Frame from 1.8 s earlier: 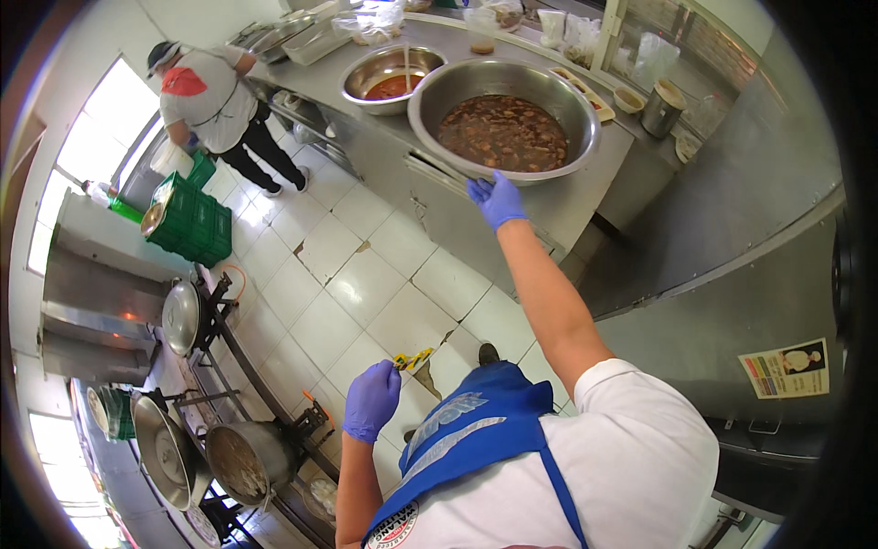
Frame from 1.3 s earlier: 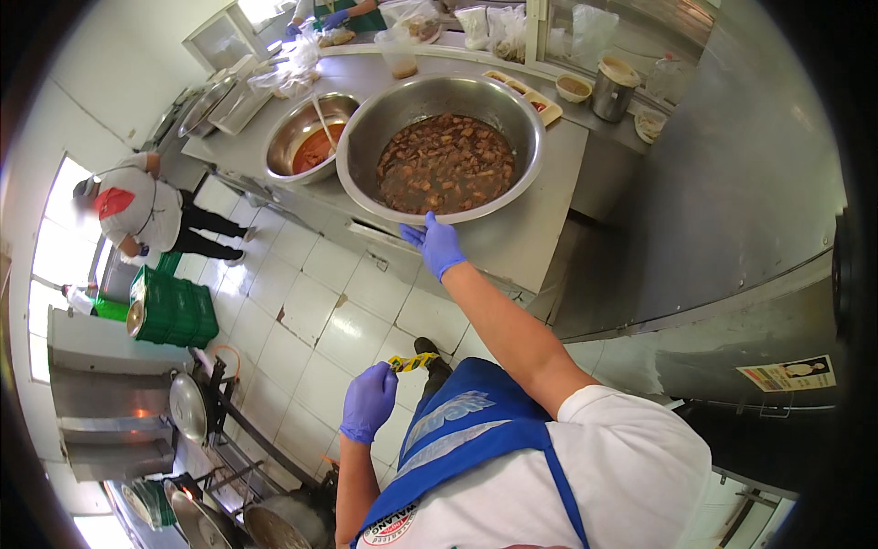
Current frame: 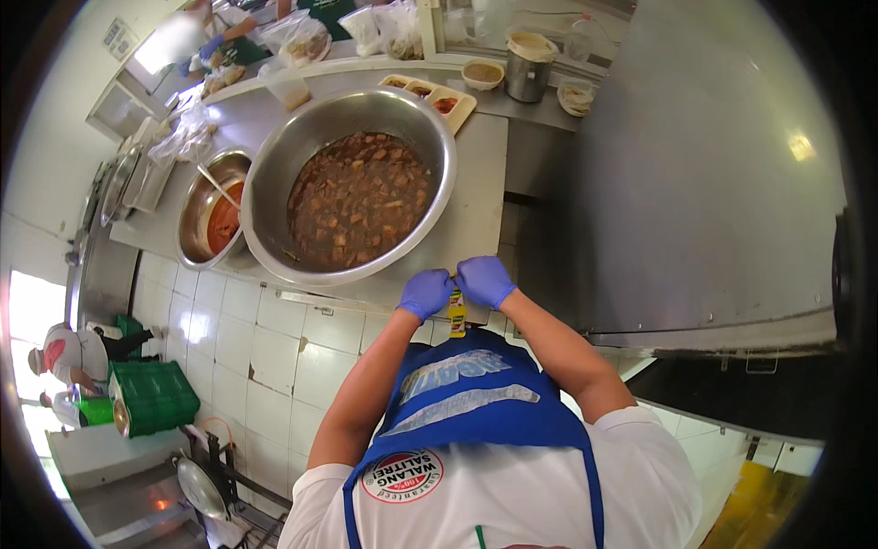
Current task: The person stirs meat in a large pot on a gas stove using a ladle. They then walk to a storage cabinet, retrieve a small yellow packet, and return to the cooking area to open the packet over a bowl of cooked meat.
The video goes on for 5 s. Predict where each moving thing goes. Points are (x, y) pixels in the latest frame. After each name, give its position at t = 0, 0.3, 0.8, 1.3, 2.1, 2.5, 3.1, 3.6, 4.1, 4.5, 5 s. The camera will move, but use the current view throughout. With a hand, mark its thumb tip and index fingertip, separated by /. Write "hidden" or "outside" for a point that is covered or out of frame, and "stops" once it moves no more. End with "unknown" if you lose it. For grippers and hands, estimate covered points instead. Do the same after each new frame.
small yellow seasoning packet: (457, 307) (471, 306) (443, 270) (435, 256) (439, 277) (437, 282) (438, 286) (437, 285) (432, 286) (430, 283) (438, 277)
left hand: (451, 280)/(444, 286) (447, 276)/(441, 285) (410, 289)/(405, 295) (378, 305)/(375, 310) (428, 280)/(430, 262) (423, 293)/(419, 282) (438, 287)/(435, 283) (438, 287)/(435, 287) (422, 275)/(423, 276) (425, 272)/(428, 272) (441, 283)/(437, 275)
right hand: (457, 281)/(467, 279) (452, 273)/(463, 272) (465, 244)/(474, 249) (457, 251)/(466, 253) (464, 264)/(467, 279) (462, 255)/(460, 271) (447, 289)/(448, 281) (445, 288)/(449, 290) (456, 282)/(450, 283) (443, 282)/(444, 281) (450, 279)/(449, 283)

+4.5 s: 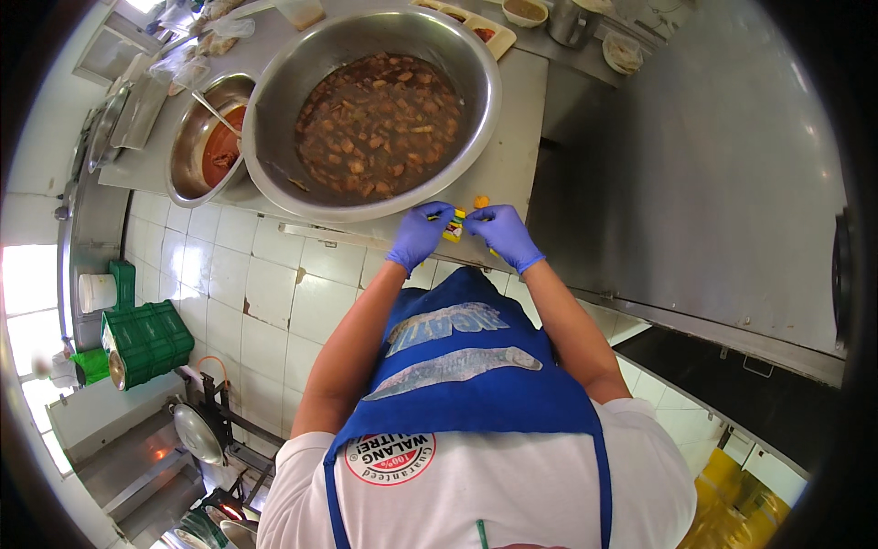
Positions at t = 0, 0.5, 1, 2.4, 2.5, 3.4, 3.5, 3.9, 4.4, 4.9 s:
small yellow seasoning packet: (454, 225) (462, 218) (463, 219) (456, 214) (456, 213) (464, 213) (462, 209) (458, 203) (463, 207) (460, 216)
left hand: (450, 212)/(451, 212) (467, 227)/(462, 216) (464, 224)/(462, 218) (463, 221)/(454, 207) (463, 220)/(455, 209) (463, 216)/(457, 203) (455, 211)/(450, 203) (447, 203)/(450, 210) (453, 210)/(457, 211) (448, 214)/(455, 223)

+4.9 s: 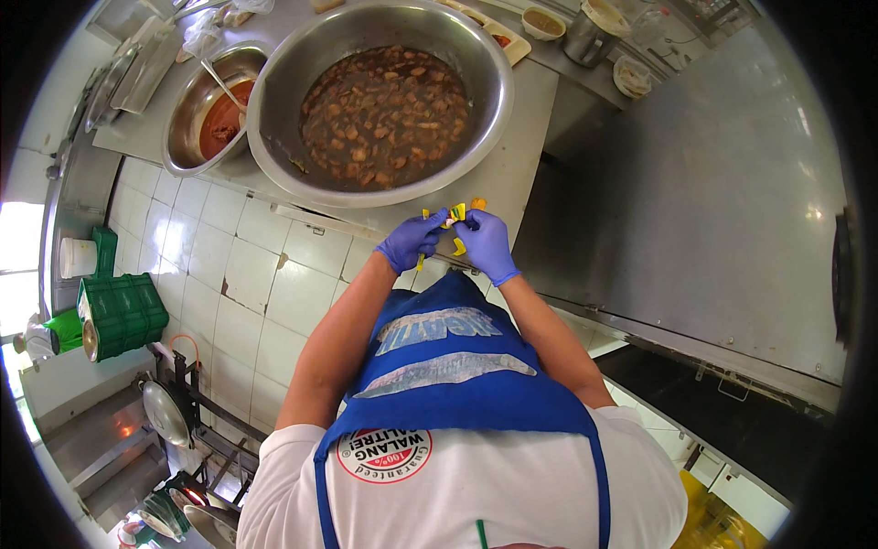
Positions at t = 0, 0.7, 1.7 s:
left hand: (445, 212)/(450, 223) (446, 214)/(451, 204) (475, 215)/(467, 209)
right hand: (459, 224)/(461, 222) (478, 228)/(478, 213) (482, 216)/(481, 215)

